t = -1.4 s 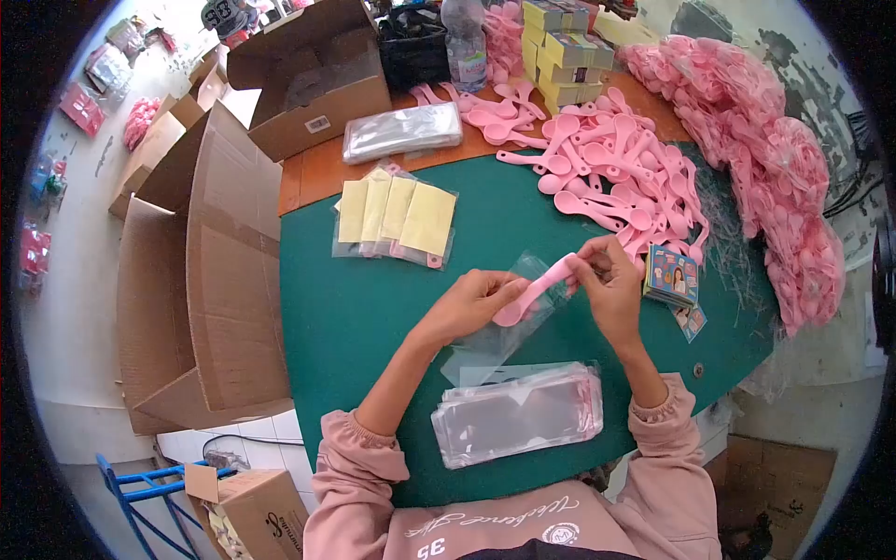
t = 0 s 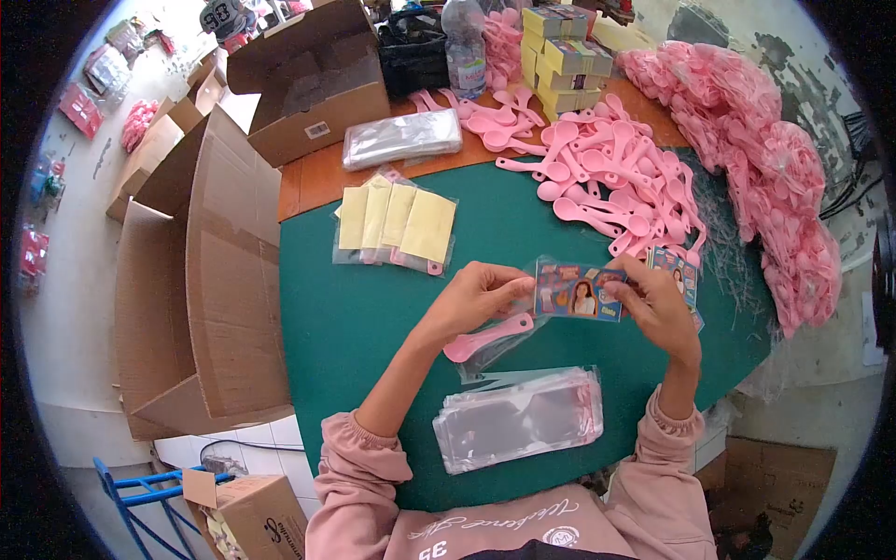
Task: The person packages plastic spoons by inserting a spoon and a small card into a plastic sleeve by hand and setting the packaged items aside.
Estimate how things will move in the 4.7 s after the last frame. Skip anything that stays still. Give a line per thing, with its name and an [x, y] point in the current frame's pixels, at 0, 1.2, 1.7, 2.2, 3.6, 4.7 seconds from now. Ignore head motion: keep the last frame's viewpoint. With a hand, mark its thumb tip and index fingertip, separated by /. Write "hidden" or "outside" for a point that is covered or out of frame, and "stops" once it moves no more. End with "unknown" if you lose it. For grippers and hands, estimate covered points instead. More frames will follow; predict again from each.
pink plastic spoon: [487, 337] [515, 335] [536, 259] [532, 268] [539, 280] [533, 283]
clear plastic sleeve: [504, 333] [532, 325] [548, 259] [515, 254] [544, 257] [516, 254]
picture card with yellow back: [580, 291] [540, 313] [544, 251] [514, 233] [544, 236] [515, 244]
left hand: [531, 279]/[535, 288] [515, 326]/[522, 265] [506, 282]/[489, 224] [495, 298]/[487, 266] [429, 125]/[484, 79] [500, 308]/[499, 291]
right hand: [612, 279]/[609, 276] [556, 316]/[561, 304] [559, 276]/[563, 259] [510, 327]/[510, 310] [470, 369]/[462, 359] [545, 298]/[546, 285]

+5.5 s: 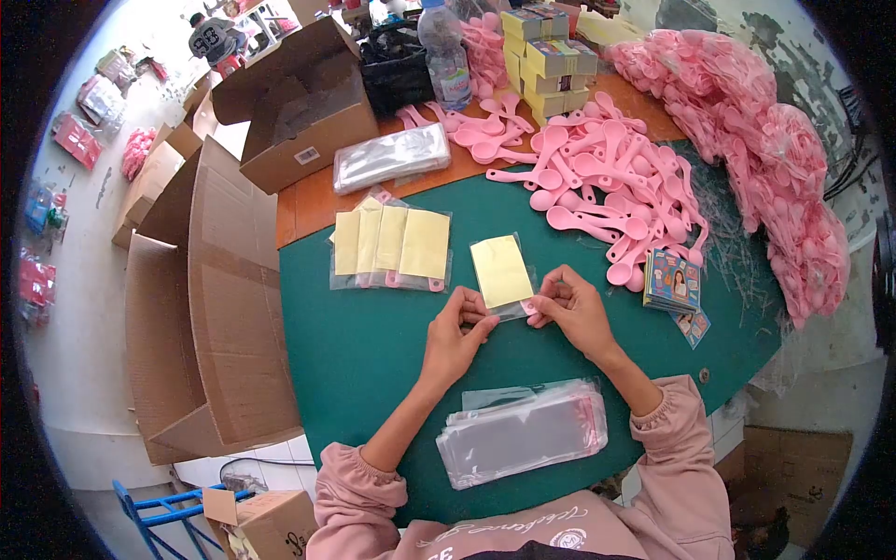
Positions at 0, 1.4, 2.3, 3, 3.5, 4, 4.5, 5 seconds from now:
clear plastic sleeve: [503, 277] [382, 272] [374, 279] stops
picture card with yellow back: [501, 270] [382, 265] [375, 272] stops
pink plastic spoon: [580, 224] [581, 246] [579, 309] [570, 291] [549, 303] [489, 338] [493, 346] [494, 347]
clear plastic sleeve: hidden [526, 432] [537, 385] [511, 348] [518, 342] [514, 316] [510, 338] [517, 337]
picture card with yellow back: [673, 279] [673, 279] [673, 279] [673, 279] [673, 279] [675, 278] [585, 290] [577, 307]
fanned bunch of yellow packets: [391, 244] [327, 256] stops
left hand: [494, 318]/[484, 305] [390, 277]/[373, 243] [540, 359]/[540, 357] [520, 309]/[524, 290] [527, 303]/[539, 315] [520, 279]/[536, 292] [529, 290]/[539, 304] [534, 297]/[541, 309]
right hand: [536, 298]/[538, 289] [594, 246]/[588, 235] [598, 272]/[594, 259] [598, 269]/[599, 253] [572, 280]/[580, 260] [694, 271]/[705, 264] [612, 281]/[615, 272] [600, 296]/[605, 289]

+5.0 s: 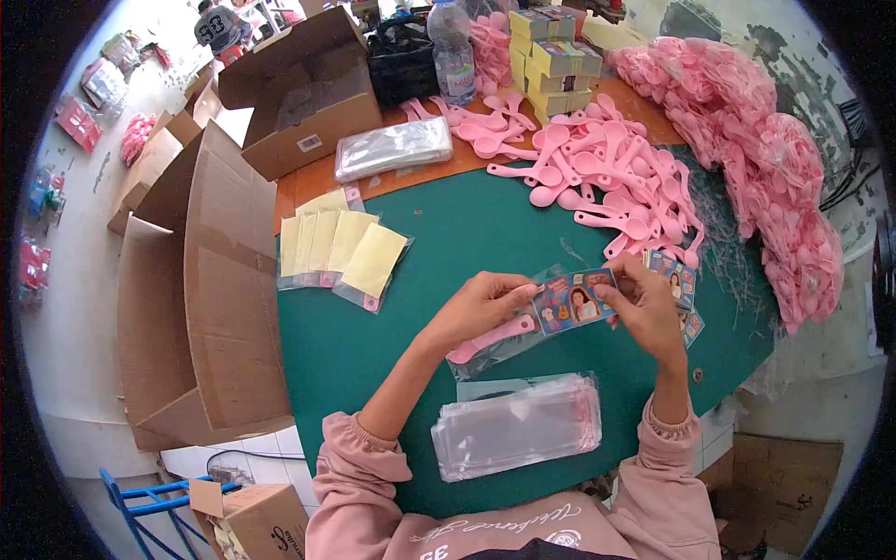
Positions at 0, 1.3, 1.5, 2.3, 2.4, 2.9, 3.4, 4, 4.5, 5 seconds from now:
pink plastic spoon: [491, 337] [491, 351] [484, 348] [501, 357] [521, 334] [520, 332] [533, 309] [539, 322] hidden hidden
clear plastic sleeve: [515, 328] [510, 342] [509, 336] [514, 348] [529, 327] [528, 325] [538, 301] [521, 297] [520, 271] [520, 272]
picture card with yellow back: [575, 300] [534, 325] [537, 319] [542, 337] [537, 320] [533, 320] [531, 294] [517, 278] [520, 253] [521, 257]
left hand: [534, 288]/[539, 302] [537, 308]/[534, 312] [533, 309]/[531, 311] [533, 324]/[533, 293] [512, 327]/[515, 307] [505, 325]/[513, 301] [495, 308]/[508, 275] [504, 295]/[510, 270] [501, 307]/[484, 278] [493, 308]/[482, 277]
right hand: [599, 289]/[603, 283] [562, 306]/[566, 299] [586, 281]/[580, 281] [556, 328]/[554, 318] [568, 316]/[565, 306] [562, 320]/[557, 317] [560, 302]/[572, 303] [535, 289]/[536, 252] [514, 333]/[515, 314] [510, 336]/[513, 327]

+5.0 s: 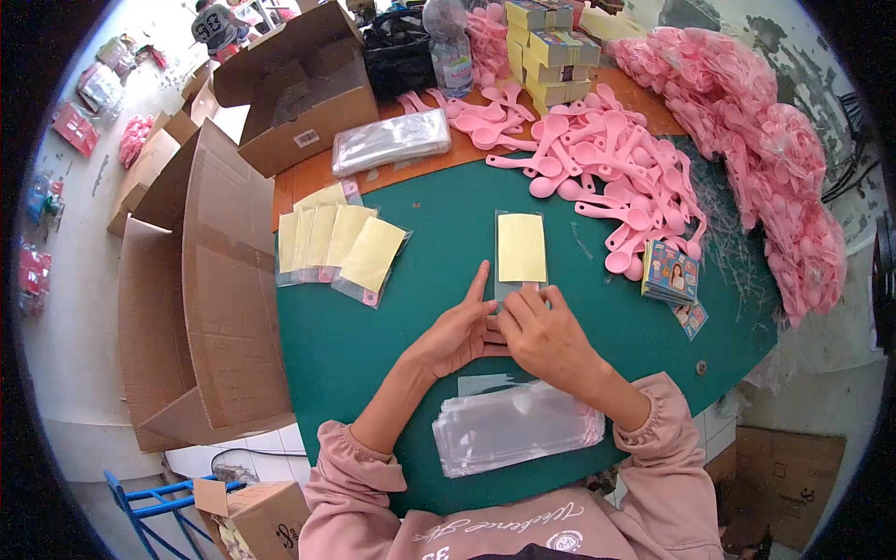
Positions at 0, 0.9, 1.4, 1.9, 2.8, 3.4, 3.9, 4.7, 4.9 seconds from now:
clear plastic sleeve: [521, 263] [522, 262] [524, 259] [525, 261] [419, 242] stops
picture card with yellow back: [521, 248] [522, 246] [524, 251] [524, 252] [420, 235] stops
pink plastic spoon: [610, 214] [610, 214] [610, 214] [610, 214] [608, 214] [580, 268] [575, 306] [561, 279] [562, 278]
clear plastic sleeve: hidden hidden hidden [519, 418] [523, 417] [517, 348] [512, 329] [509, 346] [511, 346]
left hand: [493, 301]/[483, 269] [509, 308]/[533, 307] [509, 304]/[504, 296] [509, 304]/[504, 285] [554, 391]/[552, 370] [534, 319]/[526, 308] [515, 310]/[514, 299] [522, 312]/[522, 298] [521, 305]/[524, 292]
right hand: [511, 329]/[514, 320] [574, 316]/[573, 268] [550, 294]/[554, 289] [550, 284]/[554, 275] [596, 218]/[592, 207] [613, 236]/[616, 226] [591, 266]/[596, 259] [592, 255]/[601, 245] [595, 253]/[603, 244]

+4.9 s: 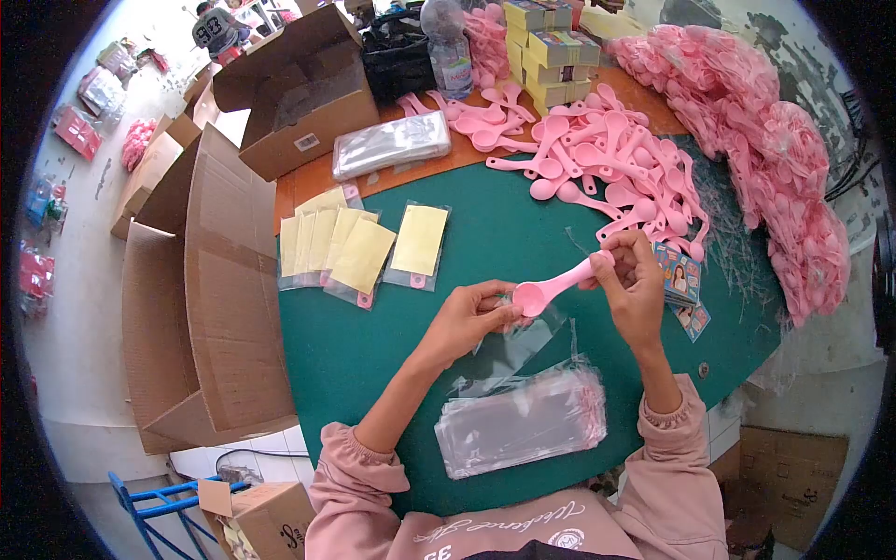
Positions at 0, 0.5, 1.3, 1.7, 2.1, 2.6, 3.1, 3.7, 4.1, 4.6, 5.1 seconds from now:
pink plastic spoon: [560, 283] [552, 297] [489, 330] [493, 336] [493, 339] [495, 341] [494, 340] [505, 363] [539, 335] [564, 261] hidden
clear plastic sleeve: [511, 350] [522, 341] [521, 298] [525, 306] [528, 318] [523, 327] [518, 327] [532, 355] [547, 323] [554, 252] [525, 253]
picture card with yellow back: [679, 273] [679, 273] [676, 273] [631, 251] [605, 266] [588, 305] [591, 308] [555, 342] [537, 314] [539, 235] [523, 231]
left hand: [521, 309]/[524, 296] [522, 308]/[533, 317] [517, 272]/[536, 283] [526, 282]/[541, 292] [531, 290]/[544, 302] [533, 301]/[535, 312] [536, 302]/[542, 311] [544, 329]/[555, 315] [520, 341]/[542, 279] [516, 283]/[501, 245] [508, 298]/[493, 259]
right hand: [594, 257]/[603, 247] [577, 268]/[590, 250] [695, 265]/[707, 257] [659, 250]/[669, 244] [621, 269]/[629, 262] [609, 294]/[617, 288] [615, 299]/[620, 292] [575, 326]/[590, 315] [572, 314]/[583, 300] [569, 274]/[569, 249] [529, 322]/[530, 308]

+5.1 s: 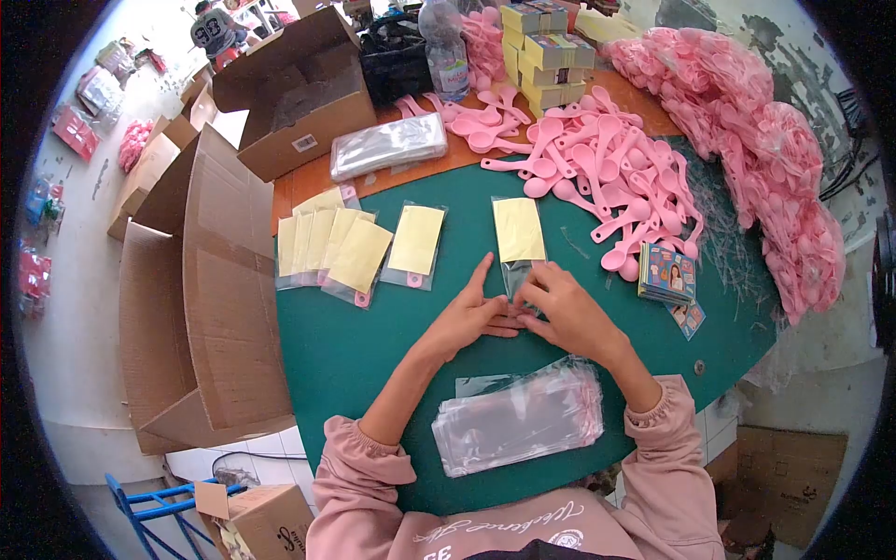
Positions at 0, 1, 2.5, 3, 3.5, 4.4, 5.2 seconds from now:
pink plastic spoon: hidden hidden [530, 280] [526, 289] [533, 279] [524, 285] [502, 292]
clear plastic sleeve: [521, 252] [515, 254] [521, 260] [518, 271] [521, 262] [516, 263] [509, 278]
picture card with yellow back: [518, 230] [515, 232] [520, 239] [518, 249] [519, 240] [517, 243] [511, 252]
left hand: [504, 296]/[489, 259] [498, 298]/[492, 263] [515, 305]/[522, 285] [498, 296]/[492, 285] [528, 321]/[530, 310] [535, 320]/[525, 318] [464, 303]/[488, 276]
right hand: [525, 320]/[526, 306] [516, 322]/[518, 307] [537, 295]/[541, 280] [545, 304]/[553, 277] [541, 299]/[542, 282] [537, 301]/[543, 289] [545, 315]/[542, 297]

